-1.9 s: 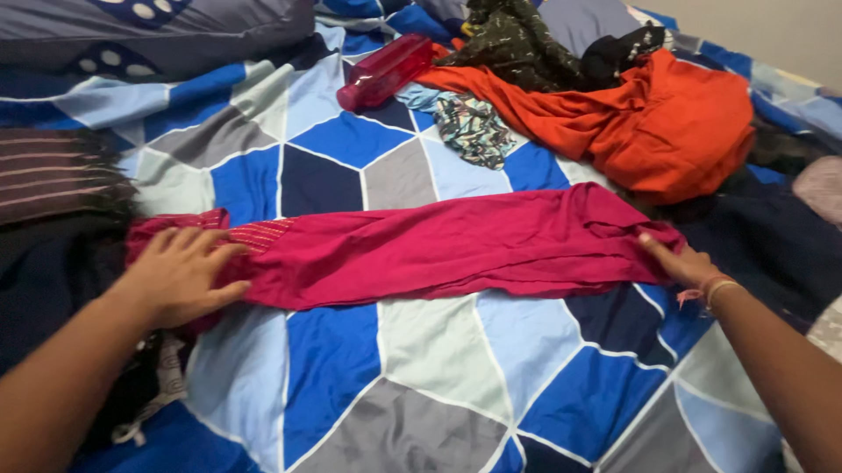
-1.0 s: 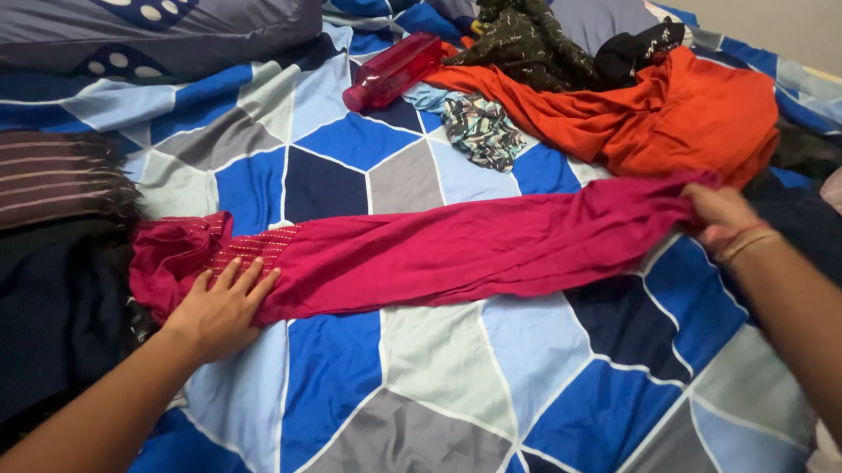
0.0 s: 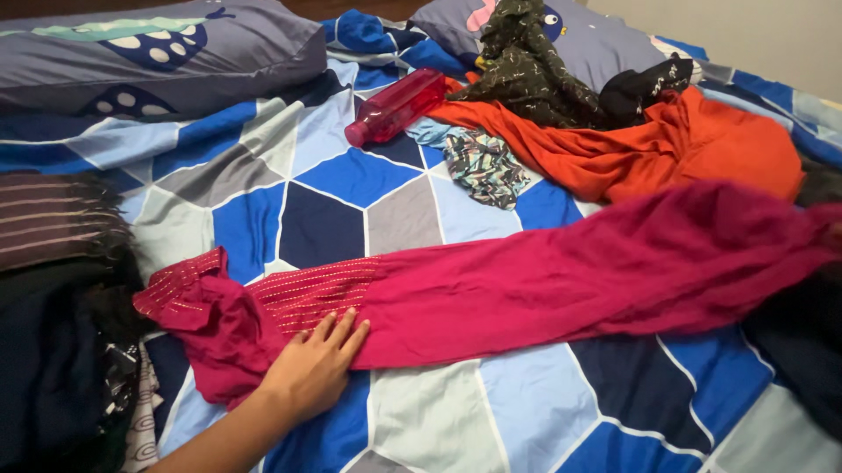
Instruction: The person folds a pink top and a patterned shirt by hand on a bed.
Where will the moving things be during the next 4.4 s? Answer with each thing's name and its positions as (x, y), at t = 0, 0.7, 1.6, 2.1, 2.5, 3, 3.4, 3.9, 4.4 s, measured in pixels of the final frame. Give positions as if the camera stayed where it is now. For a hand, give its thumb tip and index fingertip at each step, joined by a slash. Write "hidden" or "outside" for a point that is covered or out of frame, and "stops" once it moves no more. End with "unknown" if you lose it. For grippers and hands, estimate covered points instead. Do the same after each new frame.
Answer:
pink top: (500, 297) (503, 292) (521, 297) (530, 289) (482, 318) (480, 300) (488, 304) (487, 297) (490, 284)
left hand: (342, 371)/(363, 320) (225, 301)/(221, 297) (400, 278)/(387, 274) (286, 277)/(280, 258) (336, 277)/(322, 260) (320, 263)/(325, 249) (342, 342)/(320, 286) (358, 309)/(345, 268) (372, 355)/(344, 267)
right hand: (732, 216)/(746, 210) (575, 244)/(568, 217) (451, 229)/(397, 258) (463, 259)/(467, 252) (468, 263)/(462, 258) (509, 260)/(521, 255) (530, 258)/(544, 263) (534, 258)/(547, 254) (388, 306)/(382, 273)

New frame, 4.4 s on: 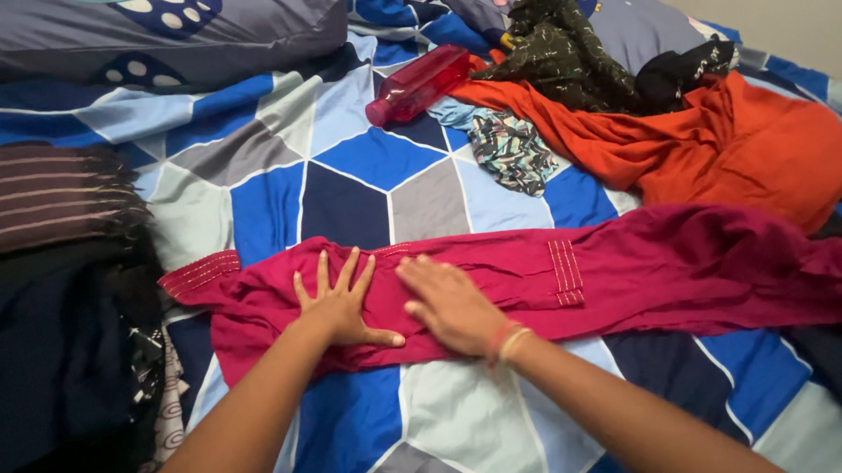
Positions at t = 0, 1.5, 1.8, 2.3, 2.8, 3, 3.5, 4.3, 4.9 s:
pink top: (526, 282) (598, 313) (586, 296) (552, 290) (544, 291) (551, 287) (547, 290) (538, 309) (526, 294)
left hand: (401, 350)/(371, 258) (356, 233)/(376, 233) (402, 254)/(423, 223) (277, 327)/(268, 316) (326, 251)/(324, 243) (329, 251)/(326, 240) (324, 262)/(312, 239) (353, 329)/(351, 334) (294, 307)/(299, 315)
right hand: (419, 302)/(413, 267) (448, 265)/(457, 228) (486, 256)/(478, 250) (541, 278)/(530, 277) (558, 264)/(548, 250) (580, 258)/(578, 248) (554, 272)/(556, 266) (547, 321)/(531, 318) (550, 249)/(549, 250)

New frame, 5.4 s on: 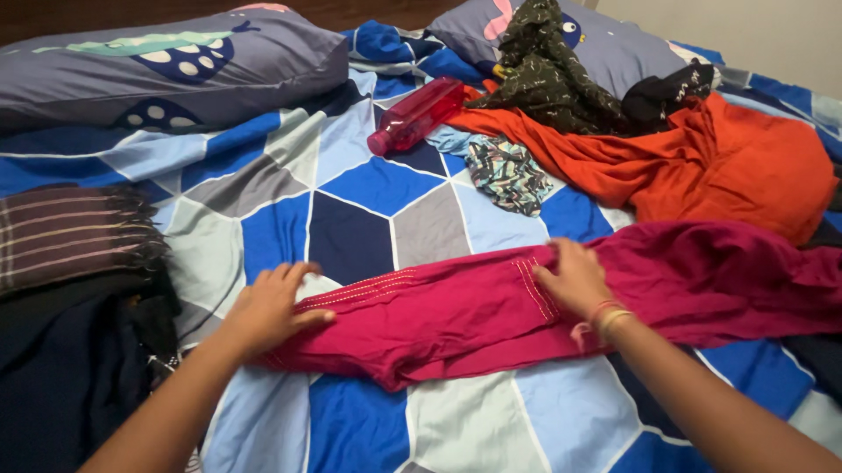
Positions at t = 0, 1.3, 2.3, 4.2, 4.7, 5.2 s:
pink top: (526, 305) (582, 294) (538, 305) (354, 330) (344, 318) (328, 322)
left hand: (328, 330)/(308, 293) (286, 314)/(257, 310) (344, 338)/(302, 324) unknown
right hand: (535, 267)/(549, 247) (501, 290)/(510, 256) (541, 299)/(538, 268) (651, 261)/(649, 247) (631, 332)/(622, 310) (635, 344)/(631, 330)

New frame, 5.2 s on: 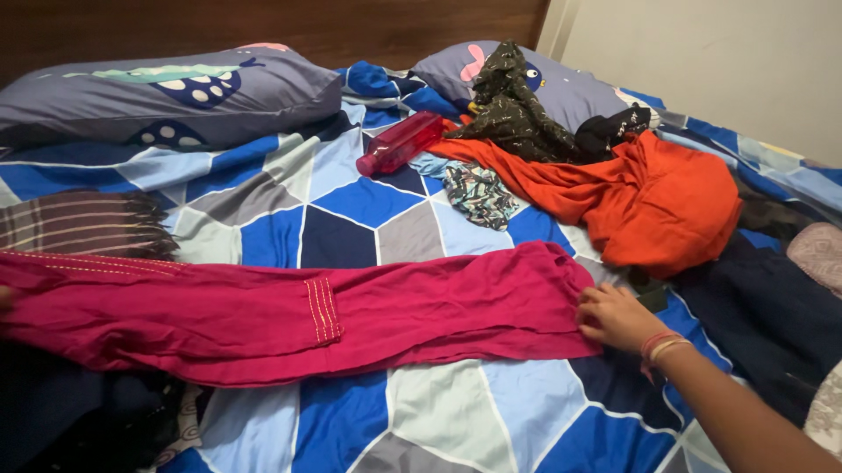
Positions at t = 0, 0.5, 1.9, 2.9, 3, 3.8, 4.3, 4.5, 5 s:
pink top: (313, 322) (312, 330) (327, 333) (435, 329) (431, 332) (461, 318) stops
right hand: (581, 333)/(578, 323) (576, 333)/(574, 333) (550, 270)/(557, 276) (402, 244)/(384, 248) (403, 238)/(381, 245) (540, 273)/(528, 271) (536, 272)/(557, 249) (543, 287)/(554, 271) (542, 307)/(518, 275)

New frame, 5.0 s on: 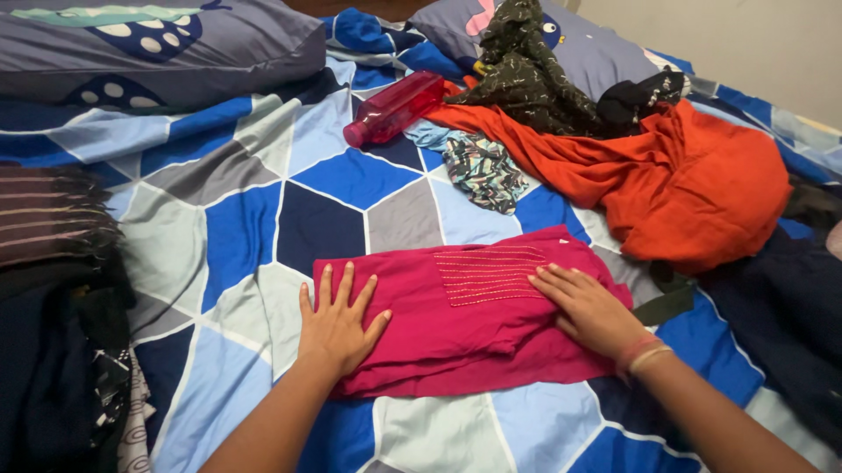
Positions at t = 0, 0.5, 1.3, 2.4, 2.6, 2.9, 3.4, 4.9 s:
pink top: (467, 319) (469, 321) (467, 320) (488, 324) (491, 314) (536, 314) (539, 309) (546, 298)
left hand: (387, 316)/(372, 275) (387, 314)/(372, 277) (381, 307)/(360, 272) (381, 338)/(354, 281) (386, 332)/(359, 275) (458, 295)/(414, 225) (478, 281)/(420, 226) (556, 334)/(509, 275)
right hand: (559, 315)/(533, 277) (574, 314)/(545, 291) (469, 282)/(473, 254) (496, 307)/(496, 276) (467, 338)/(468, 297) (466, 270)/(451, 270) (527, 248)/(515, 252) (578, 253)/(583, 237)

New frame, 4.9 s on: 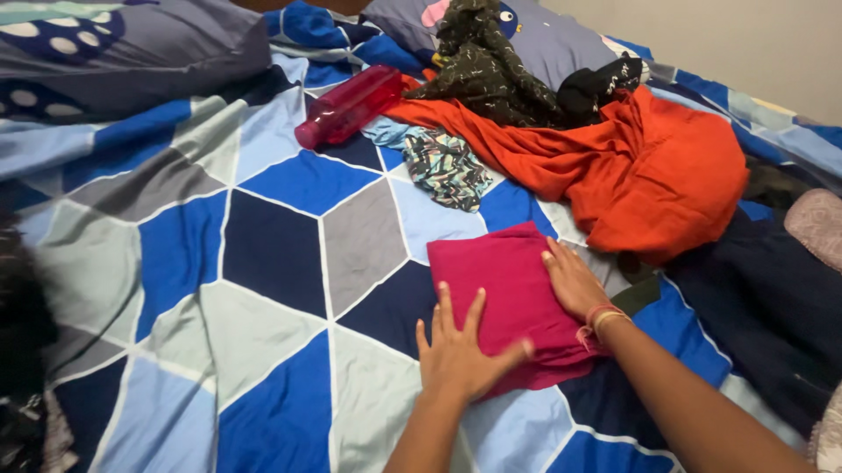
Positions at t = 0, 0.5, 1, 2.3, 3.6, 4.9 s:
pink top: (513, 305) (522, 310) (447, 251) outside outside hidden
left hand: (523, 346)/(473, 283) (501, 318)/(471, 275) (412, 235)/(396, 161) outside outside (316, 244)/(315, 227)
right hand: (547, 254)/(552, 236) (555, 285)/(544, 300) (495, 235)/(472, 245) outside (17, 287)/(44, 274) (443, 219)/(443, 217)

